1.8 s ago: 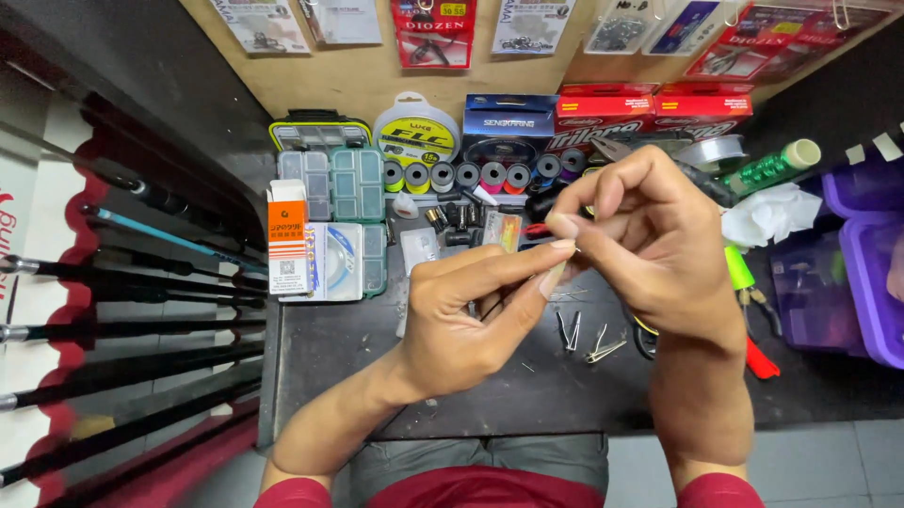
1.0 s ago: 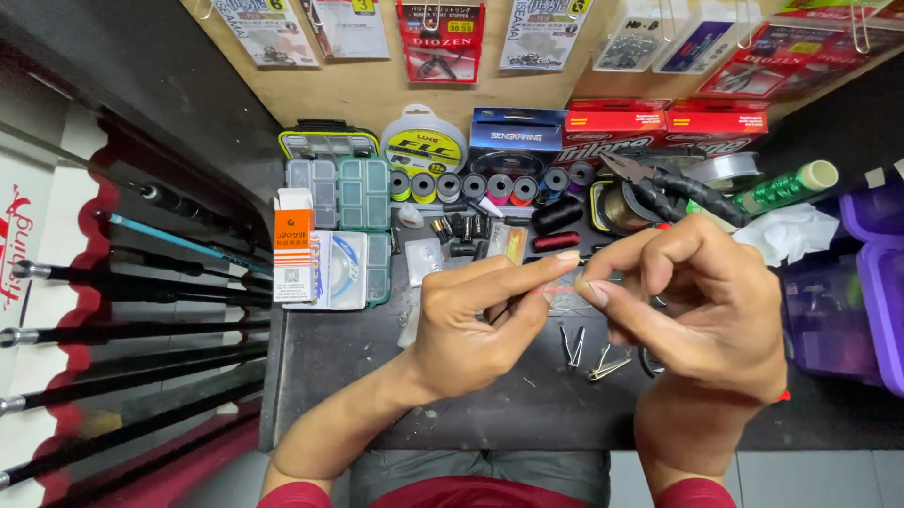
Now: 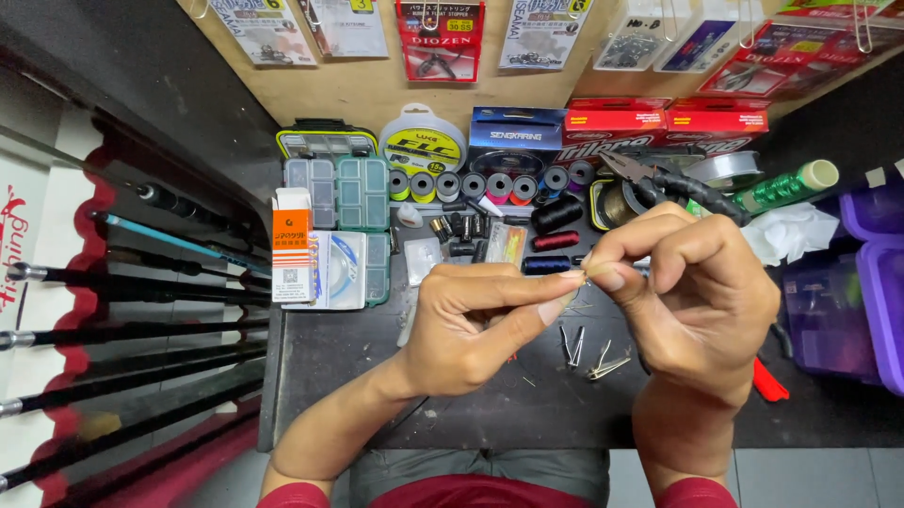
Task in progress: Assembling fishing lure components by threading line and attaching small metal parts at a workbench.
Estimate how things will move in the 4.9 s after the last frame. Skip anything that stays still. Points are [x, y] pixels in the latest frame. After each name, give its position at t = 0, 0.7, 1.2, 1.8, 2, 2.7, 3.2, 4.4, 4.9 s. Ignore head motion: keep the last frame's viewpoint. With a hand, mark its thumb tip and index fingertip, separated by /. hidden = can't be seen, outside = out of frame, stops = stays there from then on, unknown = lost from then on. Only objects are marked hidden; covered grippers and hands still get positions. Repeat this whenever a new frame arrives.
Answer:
thin red cord: [583, 277] [542, 233] [547, 239] [547, 249] [549, 252] [548, 243] [549, 246] [556, 260] [568, 253]
left hand: [554, 301]/[572, 278] [526, 273]/[530, 242] [521, 278]/[532, 249] [525, 285]/[533, 273] [526, 285]/[541, 277] [517, 275]/[547, 284] [528, 280]/[533, 265] [526, 282]/[545, 275] [536, 284]/[558, 280]
right hand: [601, 260]/[663, 288] [570, 284]/[559, 281] [580, 277]/[572, 273] [581, 275]/[575, 265] [584, 273]/[578, 263] [588, 274]/[582, 270] stops

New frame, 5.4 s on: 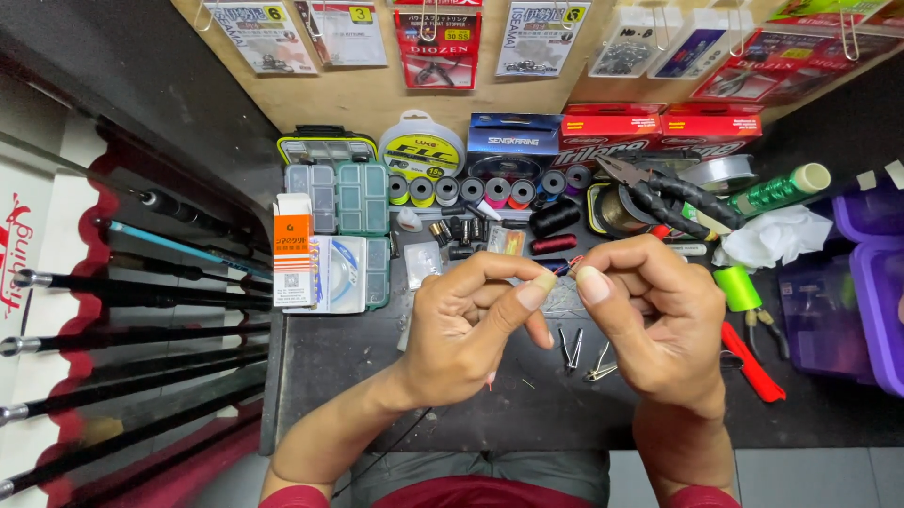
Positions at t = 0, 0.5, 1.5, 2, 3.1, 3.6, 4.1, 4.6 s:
thin red cord: [569, 265] [569, 280] [574, 270] [571, 270] [577, 272] [568, 279] [590, 297] [583, 294]
left hand: [535, 292]/[547, 281] [536, 297]/[554, 291] [532, 291]/[543, 271] [524, 288]/[539, 269] [523, 296]/[551, 273] [533, 302]/[558, 270] [535, 318]/[566, 289] [525, 313]/[559, 280]
right hand: [588, 276]/[584, 280] [592, 280]/[585, 286] [592, 290]/[588, 302] [585, 295]/[585, 308] [588, 295]/[584, 306] [587, 287]/[583, 295] [615, 292]/[609, 304] [581, 303]/[584, 306]

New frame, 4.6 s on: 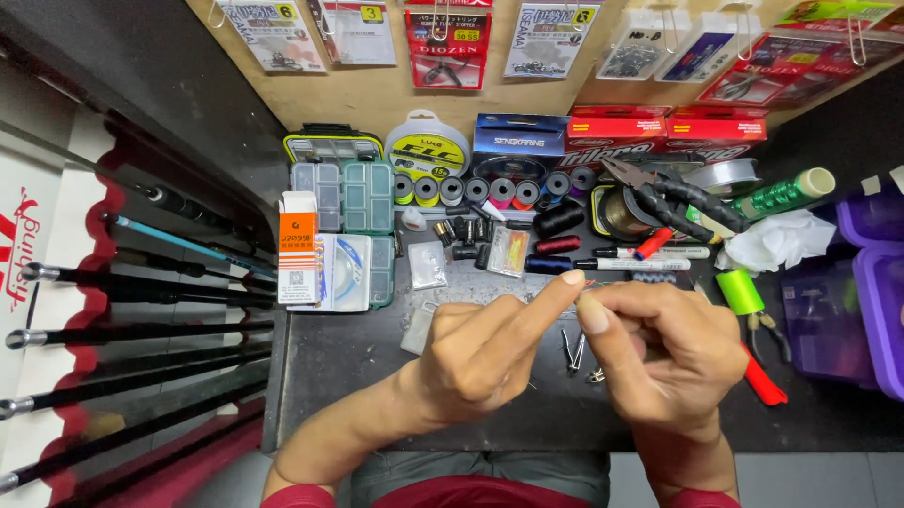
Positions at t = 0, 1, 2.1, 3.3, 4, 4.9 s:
thin red cord: [590, 294] [577, 287] [567, 291] [516, 341] hidden hidden
long thin black rod: hidden [568, 297] [572, 298] [475, 364] [518, 335] [568, 281]
left hand: [532, 312]/[566, 279] [541, 317]/[558, 304] [541, 312]/[565, 310] [514, 278]/[527, 298] [558, 329]/[555, 282] [541, 296]/[551, 271]
right hand: [587, 303]/[591, 305] [596, 306]/[591, 295] [587, 302]/[578, 285] [586, 293]/[583, 284] [589, 289]/[581, 282] [581, 295]/[578, 307]

